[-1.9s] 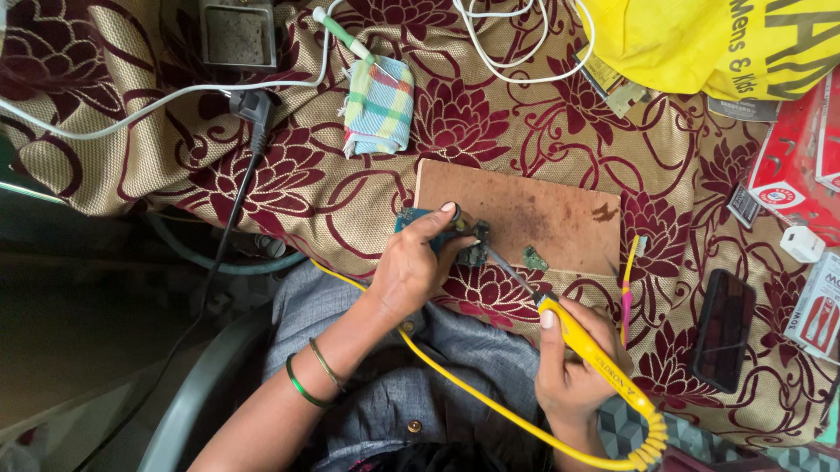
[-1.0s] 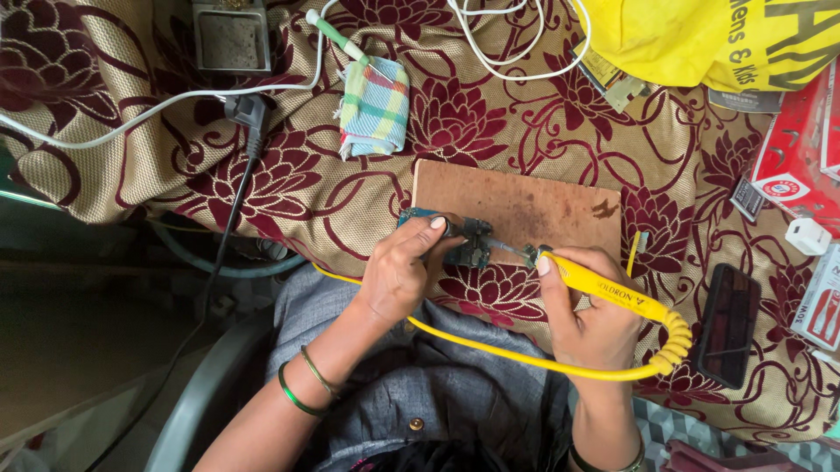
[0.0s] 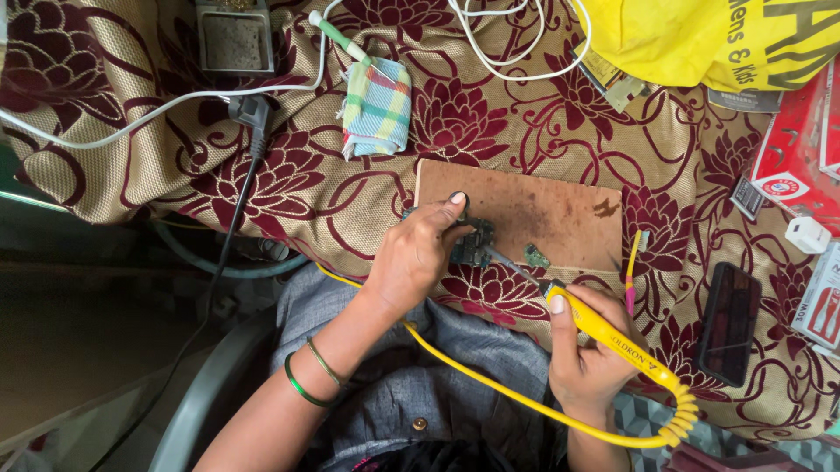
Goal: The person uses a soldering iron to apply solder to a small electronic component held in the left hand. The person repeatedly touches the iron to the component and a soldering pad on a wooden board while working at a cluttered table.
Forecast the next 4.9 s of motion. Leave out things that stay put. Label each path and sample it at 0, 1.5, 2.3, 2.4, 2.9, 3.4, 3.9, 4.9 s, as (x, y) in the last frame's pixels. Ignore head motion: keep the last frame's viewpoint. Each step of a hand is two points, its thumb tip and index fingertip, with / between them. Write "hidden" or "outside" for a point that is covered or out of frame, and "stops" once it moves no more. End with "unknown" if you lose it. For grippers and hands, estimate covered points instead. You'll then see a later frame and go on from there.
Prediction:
yellow soldering iron: (597, 326) (581, 328) (574, 327) (573, 318) (586, 270) (594, 337) (588, 325) (589, 289)
blue circuit board: (451, 237) (458, 236) (459, 235) (458, 234) (460, 235) (459, 236) (462, 233) (470, 240)
right hand: (560, 299)/(571, 289) (547, 296)/(565, 286) (541, 295)/(556, 286) (539, 289)/(553, 280) (546, 255)/(554, 261) (560, 305)/(573, 297) (553, 297)/(563, 291) (548, 284)/(564, 267)

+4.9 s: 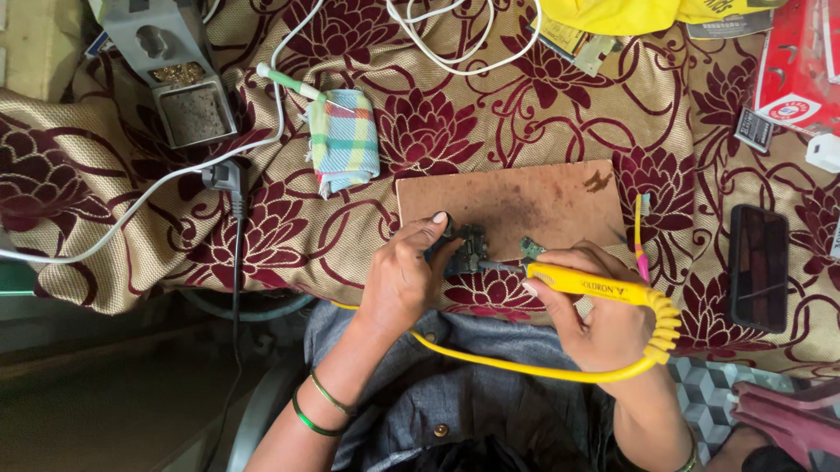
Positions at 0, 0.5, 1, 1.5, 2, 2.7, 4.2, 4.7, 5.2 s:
yellow soldering iron: (575, 281) (566, 277) (572, 290) (593, 292) (606, 325) (589, 314) (595, 309) (610, 326) (607, 322)
right hand: (533, 282)/(544, 262) (517, 276)/(538, 273) (526, 290)/(537, 265) (548, 283)/(558, 268) (564, 303)/(574, 291) (544, 296)/(556, 281) (552, 288)/(560, 276) (572, 304)/(579, 291) (565, 298)/(575, 286)

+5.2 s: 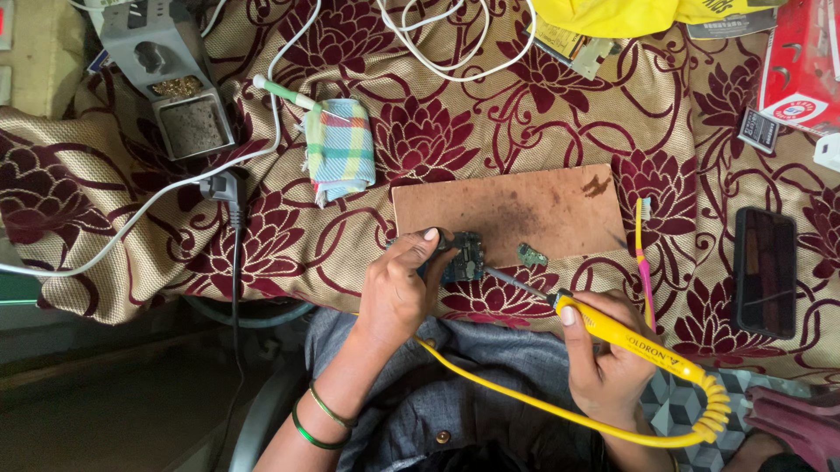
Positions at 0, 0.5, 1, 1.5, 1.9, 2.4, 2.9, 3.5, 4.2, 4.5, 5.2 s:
yellow soldering iron: (610, 332) (603, 323) (606, 306) (714, 287) (696, 271) (725, 280) (629, 332) (600, 343) (578, 290) (564, 269) (572, 282)
right hand: (567, 307)/(577, 295) (559, 307)/(563, 290) (565, 301)/(572, 280) (681, 261)/(688, 256) (669, 246)/(682, 236) (705, 258)/(701, 248) (596, 317)/(595, 298) (563, 322)/(566, 302) (533, 288)/(542, 279) (519, 278)/(532, 270) (528, 284)/(537, 277)

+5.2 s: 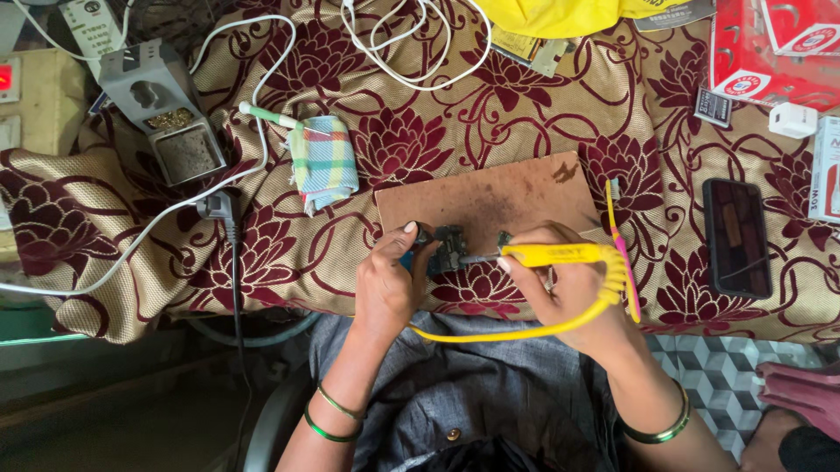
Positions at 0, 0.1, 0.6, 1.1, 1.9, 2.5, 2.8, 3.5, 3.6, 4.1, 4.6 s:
yellow soldering iron: (546, 254) (556, 260) (575, 257) (554, 235) (541, 234) (513, 204) (511, 209) (580, 207) (581, 208) (578, 224) (559, 221)
right hand: (506, 261)/(514, 254) (519, 262)/(526, 255) (533, 250)/(537, 246) (518, 237)/(523, 233) (505, 240)/(512, 236) (483, 230)/(492, 218) (476, 232)/(497, 218) (535, 210)/(540, 212) (540, 209)/(545, 212) (536, 224)/(540, 223) (517, 224)/(524, 224)

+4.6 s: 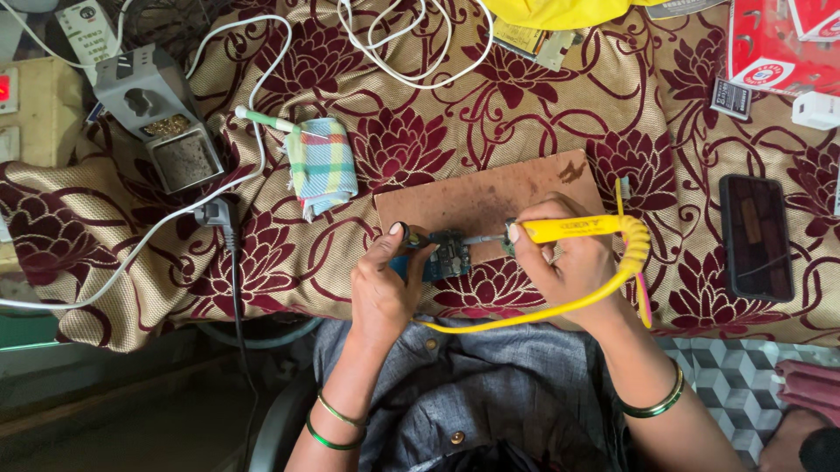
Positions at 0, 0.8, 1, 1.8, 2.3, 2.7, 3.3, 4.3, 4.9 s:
yellow soldering iron: (558, 229) (565, 237) (558, 237) (534, 226) (535, 291) (537, 340) (564, 330) (538, 341) (503, 371)
right hand: (514, 232)/(521, 232) (521, 232)/(529, 231) (512, 235)/(519, 235) (492, 239)/(506, 231) (500, 282)/(509, 268) (505, 312)/(514, 293) (523, 302)/(535, 282) (495, 319)/(503, 300) (478, 340)/(482, 311)

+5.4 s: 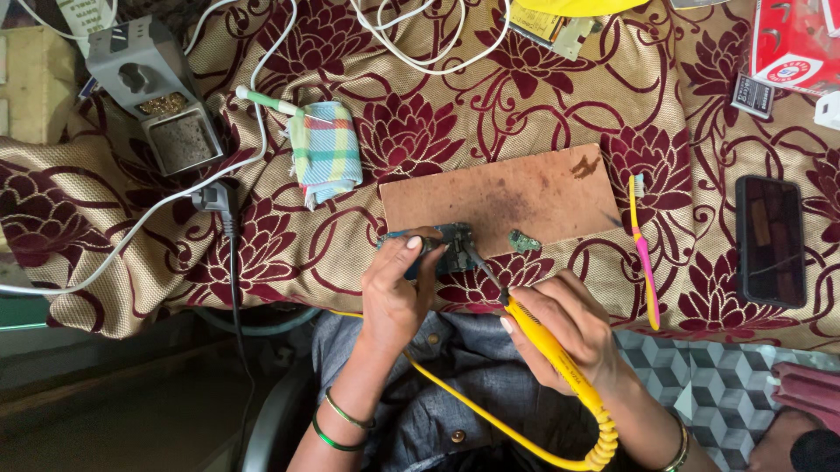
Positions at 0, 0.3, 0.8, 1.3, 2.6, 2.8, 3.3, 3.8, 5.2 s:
yellow soldering iron: (545, 345) (554, 332) (589, 326) (577, 326) (579, 320) (580, 320) (571, 312) (572, 286) (574, 372)
left hand: (438, 246)/(411, 240) (438, 247)/(434, 233) (439, 243)/(412, 238) (439, 244)/(412, 237) (438, 245)/(409, 240) (438, 245)/(409, 241) (437, 244)/(410, 240) (438, 243)/(411, 239) (435, 245)/(405, 242)
right hand: (506, 320)/(519, 309) (518, 310)/(525, 286) (550, 303)/(556, 281) (533, 298)/(543, 281) (534, 297)/(542, 277) (533, 297)/(542, 280) (524, 294)/(533, 276) (518, 279)/(534, 263) (531, 338)/(546, 315)

